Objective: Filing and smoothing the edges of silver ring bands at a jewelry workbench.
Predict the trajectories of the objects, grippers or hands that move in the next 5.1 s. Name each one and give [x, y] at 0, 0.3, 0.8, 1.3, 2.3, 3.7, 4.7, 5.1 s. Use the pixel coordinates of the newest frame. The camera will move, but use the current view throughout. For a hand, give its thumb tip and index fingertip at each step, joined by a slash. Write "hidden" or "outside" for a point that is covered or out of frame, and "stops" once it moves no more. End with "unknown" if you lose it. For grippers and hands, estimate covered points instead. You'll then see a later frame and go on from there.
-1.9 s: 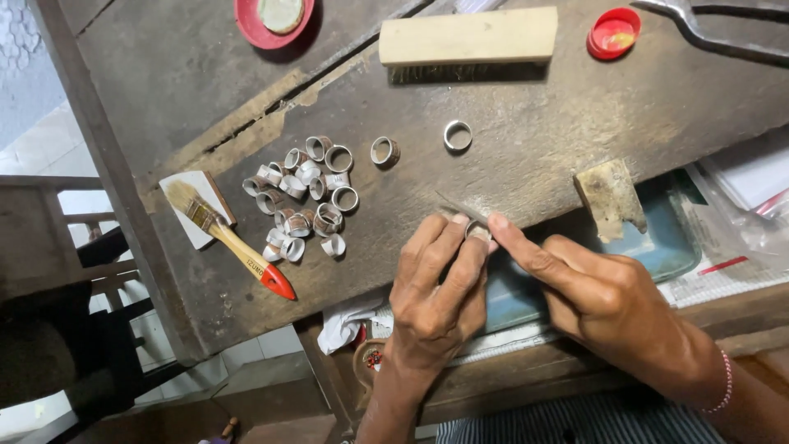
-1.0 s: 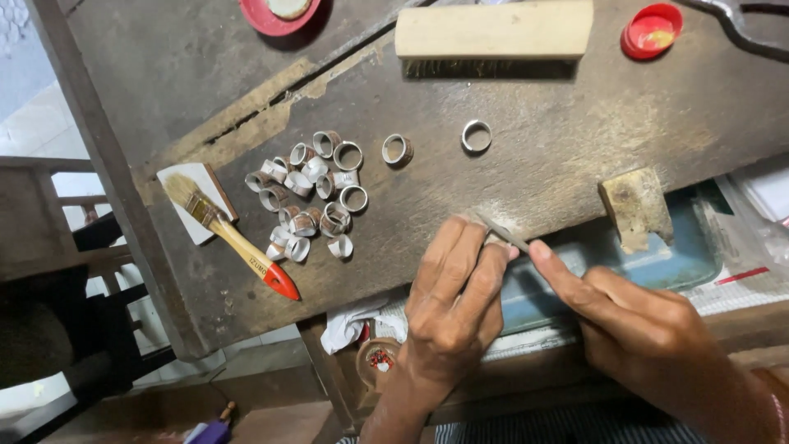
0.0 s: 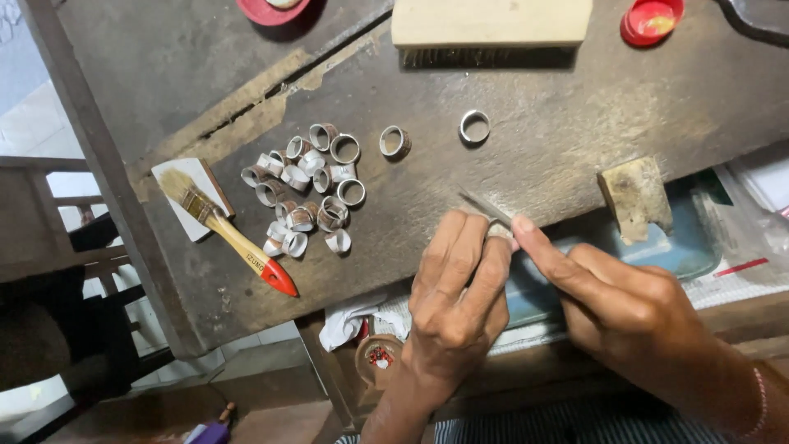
metal hand file with red handle: [496, 213] [494, 215] [501, 207] [502, 210] [505, 223] [492, 200] [507, 223] [512, 226]
left hand: [500, 255]/[503, 236] [497, 253]/[501, 240] [511, 250]/[502, 243] [507, 241]/[502, 236] [505, 253]/[506, 240] [502, 247]/[507, 235] [506, 245]/[507, 235] [517, 259]/[511, 251]
right hand: [571, 270]/[521, 233] [571, 275]/[519, 237] [582, 267]/[532, 227] [582, 267]/[530, 229] [578, 276]/[529, 240] [563, 256]/[520, 214] [586, 290]/[534, 241] [559, 265]/[544, 227]

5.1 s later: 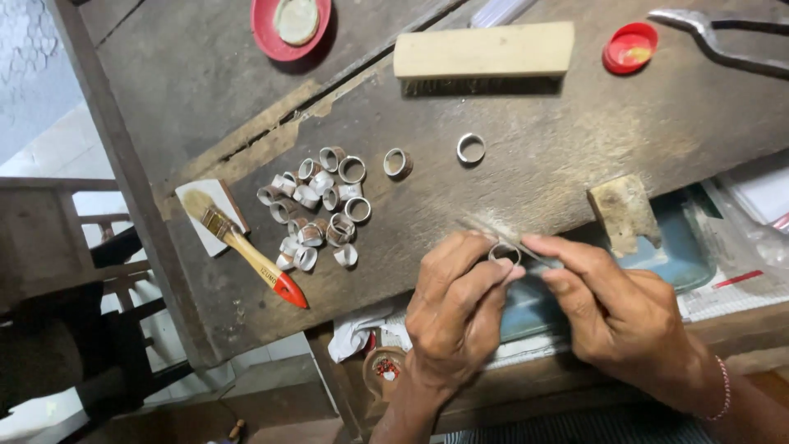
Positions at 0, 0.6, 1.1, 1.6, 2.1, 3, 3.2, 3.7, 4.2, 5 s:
silver ring band: [503, 255] [529, 276] [525, 274] [521, 273] [508, 280] [537, 274] [535, 273] [525, 274] [520, 274] [511, 282]
metal hand file with red handle: [508, 241] [539, 261] [532, 256] [531, 254] [532, 261] [535, 251] [531, 253] [519, 233] [510, 222] [504, 221]
left hand: [510, 273]/[504, 265] [528, 305]/[505, 261] [524, 298]/[506, 259] [515, 296]/[504, 259] [516, 295]/[500, 267] [534, 294]/[520, 284] [534, 293]/[517, 286] [530, 295]/[505, 268] [527, 292]/[504, 268] [524, 298]/[498, 274]
right hand: [553, 277]/[538, 242] [555, 289]/[556, 262] [545, 288]/[555, 255] [549, 280]/[553, 254] [549, 290]/[555, 261] [555, 271]/[561, 256] [552, 272]/[555, 256] [550, 267]/[550, 236] [545, 264]/[548, 231] [541, 267]/[538, 232]

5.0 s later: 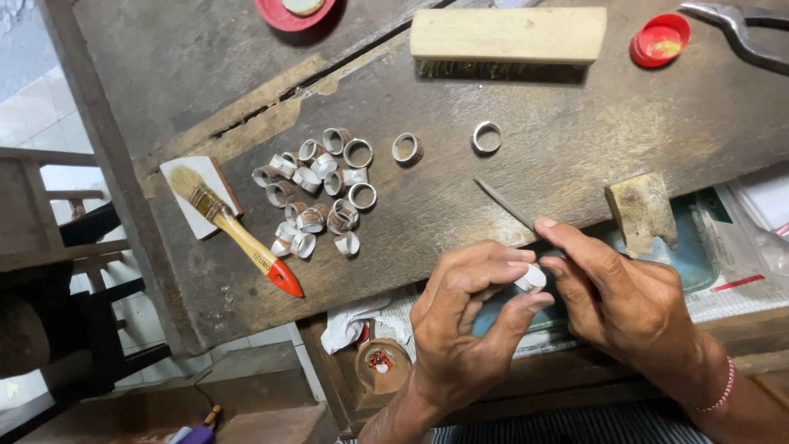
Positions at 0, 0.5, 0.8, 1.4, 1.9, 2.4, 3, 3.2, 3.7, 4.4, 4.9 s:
silver ring band: [530, 279] [515, 282] [497, 270] [484, 249] [488, 250] [489, 248] [487, 249] [489, 249] [493, 243] [495, 240] [499, 239]
metal hand file with red handle: [518, 215] [517, 216] [514, 217] [528, 232] [533, 241] [516, 249] [527, 240] [524, 242] [536, 241] [520, 250] [503, 233]
left hand: [542, 295]/[518, 270] [534, 299]/[500, 281] [514, 284]/[496, 278] [489, 264]/[494, 252] [497, 257]/[482, 242] [496, 251]/[483, 233] [492, 252]/[482, 233] [502, 262]/[483, 239] [505, 253]/[497, 251] [512, 251]/[504, 253] [501, 251]/[510, 248]
right hand: [553, 263]/[553, 228] [550, 261]/[548, 225] [548, 260]/[546, 225] [564, 285]/[554, 241] [581, 274]/[557, 252] [573, 295]/[540, 261] [580, 288]/[550, 251] [579, 286]/[545, 251] [580, 291]/[560, 249] [588, 299]/[546, 264] [573, 290]/[526, 248]

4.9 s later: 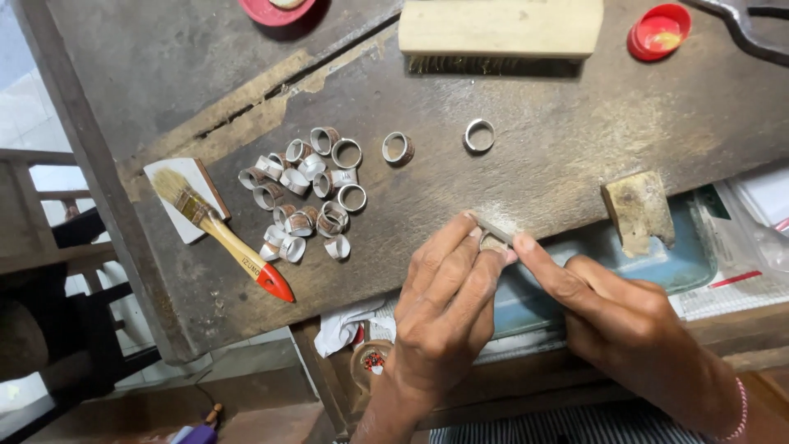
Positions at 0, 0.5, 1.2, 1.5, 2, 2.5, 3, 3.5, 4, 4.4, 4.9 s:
silver ring band: [493, 243] [495, 252] [506, 279] [493, 273] [493, 269] [495, 268] [493, 267] [513, 258] [674, 172] [671, 168] [677, 171]
metal hand file with red handle: [498, 233] [540, 248] [557, 245] [556, 244] [556, 245] [552, 247] [551, 247] [569, 270] [714, 223] [672, 200] [656, 207]
left hand: [495, 255]/[504, 252] [509, 268]/[497, 261] [518, 305]/[506, 264] [510, 298]/[488, 257] [510, 295]/[482, 251] [510, 291]/[488, 254] [512, 294]/[488, 254] [527, 278]/[512, 242] [679, 189]/[703, 142] [679, 189]/[681, 146] [686, 188]/[691, 149]
right hand: [570, 291]/[522, 249] [608, 298]/[576, 252] [605, 287]/[586, 248] [601, 289]/[585, 247] [599, 287]/[582, 245] [595, 286]/[577, 247] [595, 286]/[575, 246] [636, 303]/[598, 274] [732, 268]/[748, 223] [719, 247]/[704, 213] [725, 265]/[690, 216]

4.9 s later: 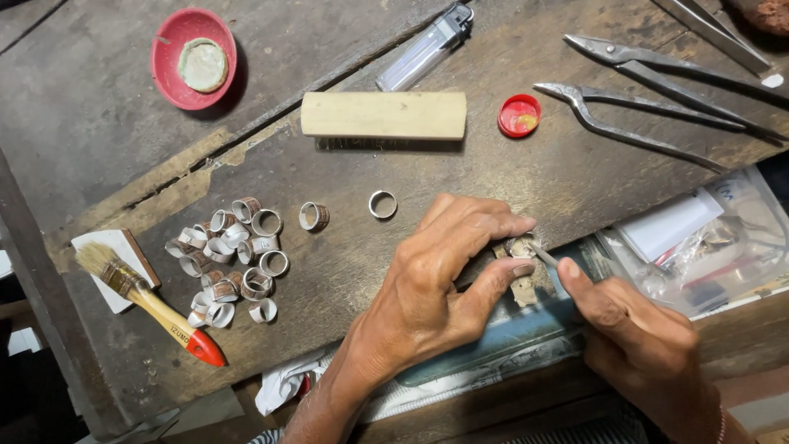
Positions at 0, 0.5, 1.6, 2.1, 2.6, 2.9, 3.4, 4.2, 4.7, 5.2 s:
metal hand file with red handle: [546, 257] [549, 260] [540, 242] [542, 243] [553, 251] [551, 249] [535, 239] [550, 247] [532, 237] [543, 242]
right hand: [606, 306]/[568, 267] [604, 302]/[570, 270] [603, 296]/[570, 248] [600, 288]/[570, 243] [616, 311]/[579, 255] [620, 309]/[578, 254] [604, 285]/[561, 236] [609, 291]/[579, 246] [594, 263]/[564, 231] [596, 275]/[574, 238]

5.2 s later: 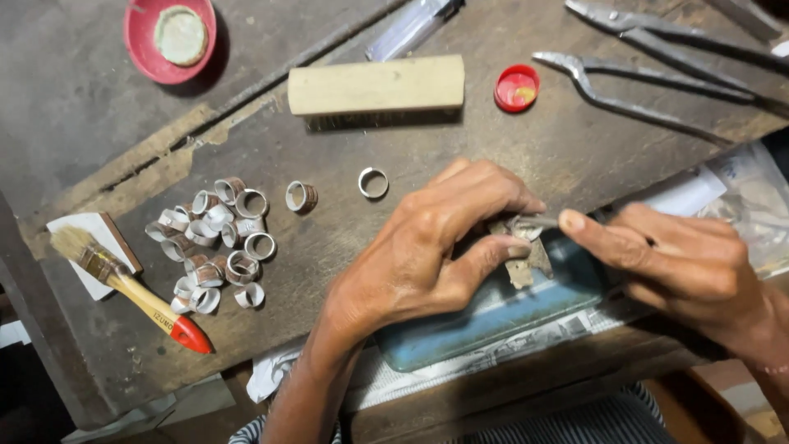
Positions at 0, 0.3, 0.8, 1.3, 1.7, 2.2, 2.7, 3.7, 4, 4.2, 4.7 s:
metal hand file with red handle: [544, 221] [545, 220] [603, 193] [579, 193] [562, 239] [551, 236] [554, 242] [546, 233] [543, 231] [552, 246] [550, 248]
left hand: [529, 240]/[532, 217] [528, 238]/[538, 216] [536, 243]/[544, 207] [532, 237]/[545, 204] [534, 240]/[537, 201] [535, 238]/[540, 206] [536, 242]/[537, 209] [541, 245]/[537, 211] stops
right hand: [599, 255]/[576, 216] [600, 249]/[577, 213] [628, 235]/[626, 195] [633, 236]/[606, 200] [648, 277]/[588, 244] [600, 284]/[574, 241] [624, 284]/[579, 251] [597, 270]/[570, 240] [614, 268]/[568, 240] [624, 288]/[576, 257] [609, 289]/[573, 260]

